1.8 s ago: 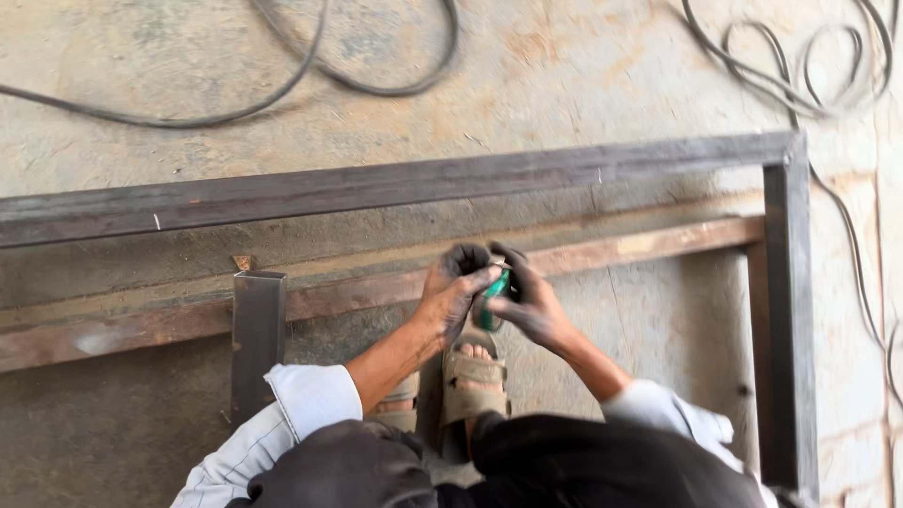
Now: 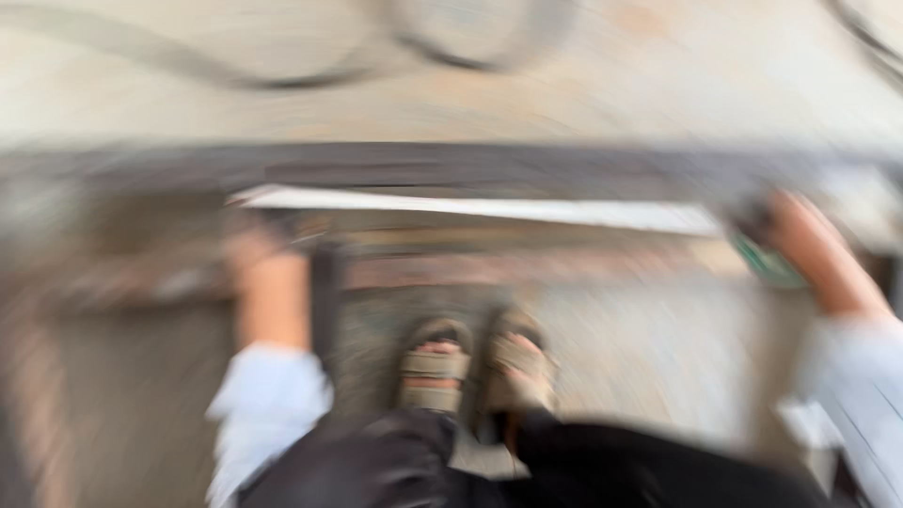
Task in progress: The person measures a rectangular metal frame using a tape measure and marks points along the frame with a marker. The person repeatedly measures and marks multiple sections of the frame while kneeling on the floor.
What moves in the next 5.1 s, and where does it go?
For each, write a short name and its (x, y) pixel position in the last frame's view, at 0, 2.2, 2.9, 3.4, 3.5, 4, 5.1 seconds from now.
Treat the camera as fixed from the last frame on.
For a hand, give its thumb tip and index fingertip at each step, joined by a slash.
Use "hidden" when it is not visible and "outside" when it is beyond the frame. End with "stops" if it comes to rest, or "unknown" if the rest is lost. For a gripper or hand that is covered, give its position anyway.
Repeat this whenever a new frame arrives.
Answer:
green and white tape measure: (765, 254) (764, 223) (759, 236) (754, 243) stops
right hand: (730, 214)/(755, 218) (775, 197)/(775, 206) (738, 198)/(768, 213) (739, 202)/(764, 219) stops

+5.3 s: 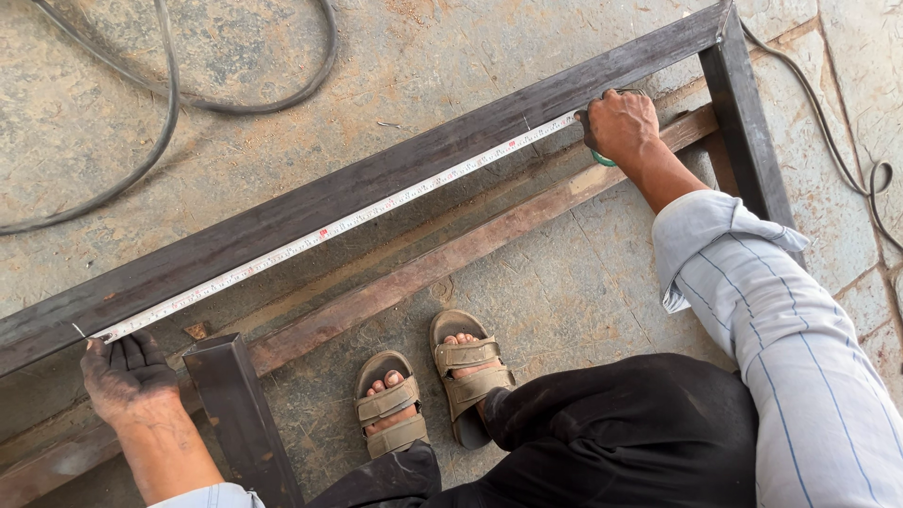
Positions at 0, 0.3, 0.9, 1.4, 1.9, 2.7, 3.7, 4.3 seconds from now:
green and white tape measure: (601, 150) (601, 150) (538, 199) (460, 190) (514, 276) hidden (585, 324) (585, 324)
short square steel tube: hidden hidden hidden hidden outside outside (716, 487) (728, 486)
left hand: (74, 324)/(93, 316) (72, 325)/(93, 311) (180, 276)/(192, 271) (473, 143)/(474, 162) (530, 303)/(514, 268) (522, 343)/(533, 329) (680, 407)/(662, 397) (703, 412)/(680, 397)
right hand: (580, 120)/(603, 124) (582, 123)/(604, 125) (489, 194)/(497, 178) (473, 154)/(489, 98) (569, 333)/(568, 322) (704, 460)/(746, 453) (621, 449)/(668, 436) (632, 442)/(682, 428)

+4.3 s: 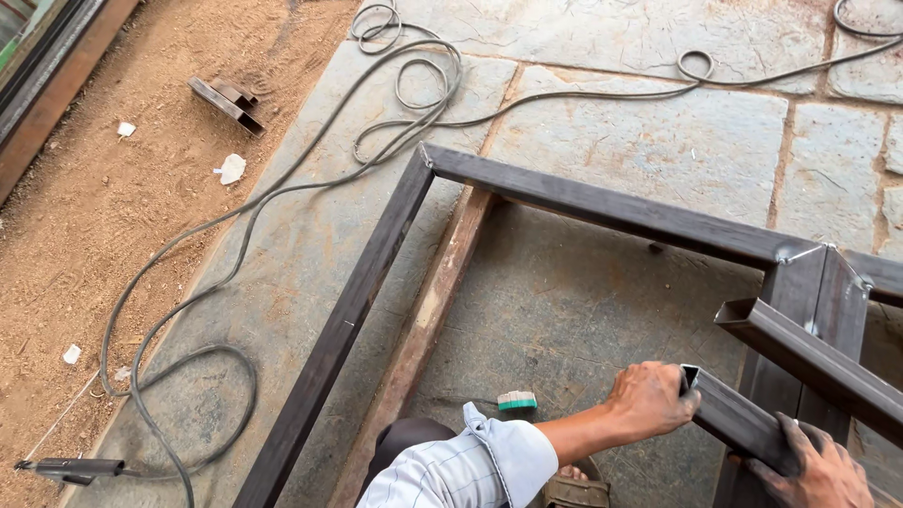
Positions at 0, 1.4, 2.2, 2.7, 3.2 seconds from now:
short square steel tube: (807, 456) (801, 463) outside outside outside
left hand: (697, 395)/(676, 394) (687, 390)/(677, 392) (677, 402)/(675, 394) (674, 396)/(659, 390) (650, 382)/(652, 379)
right hand: (745, 464)/(781, 405) (742, 470)/(780, 417) (739, 471)/(778, 420) (735, 478)/(774, 427) (738, 490)/(775, 436)

